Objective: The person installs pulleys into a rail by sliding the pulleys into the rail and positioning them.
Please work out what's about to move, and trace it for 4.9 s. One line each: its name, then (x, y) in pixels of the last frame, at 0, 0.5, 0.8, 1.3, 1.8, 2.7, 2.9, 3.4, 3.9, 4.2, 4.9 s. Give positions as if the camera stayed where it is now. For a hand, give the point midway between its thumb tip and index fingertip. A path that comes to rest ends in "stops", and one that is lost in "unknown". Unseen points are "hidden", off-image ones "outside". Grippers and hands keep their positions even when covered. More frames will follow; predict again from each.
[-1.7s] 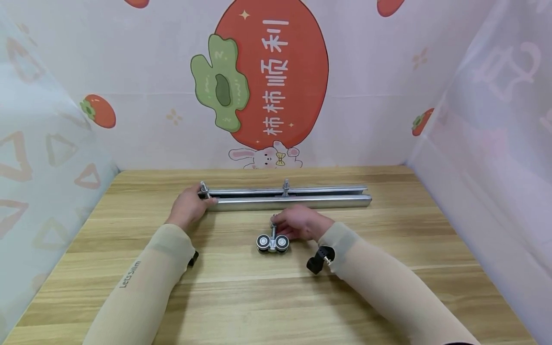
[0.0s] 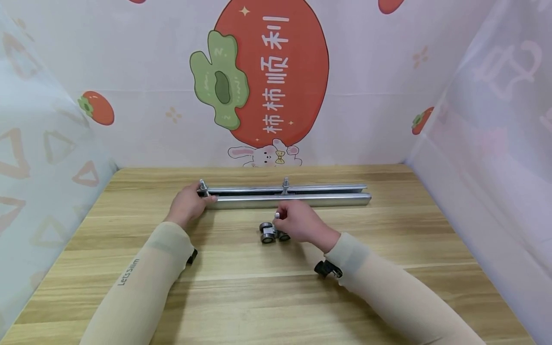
four-wheel metal pulley with bolt: (274, 230) (294, 227) (312, 225) (337, 221) (360, 219) (400, 213) (410, 212) (412, 201) (389, 196) (380, 195) (368, 195)
right hand: (273, 223) (296, 221) (317, 218) (342, 215) (366, 213) (408, 206) (415, 203) (419, 193) (397, 187) (387, 186) (370, 187)

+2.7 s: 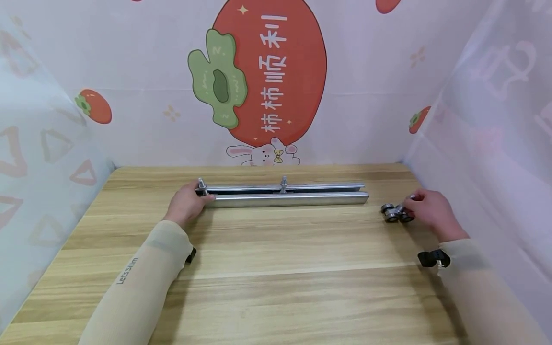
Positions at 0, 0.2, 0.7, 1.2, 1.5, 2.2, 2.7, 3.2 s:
four-wheel metal pulley with bolt: (398, 212) (407, 210) (409, 199) (387, 194) (378, 194) (366, 193) (356, 191) (355, 191)
right hand: (405, 205) (412, 201) (416, 191) (394, 186) (385, 185) (368, 185) (357, 185) (357, 185)

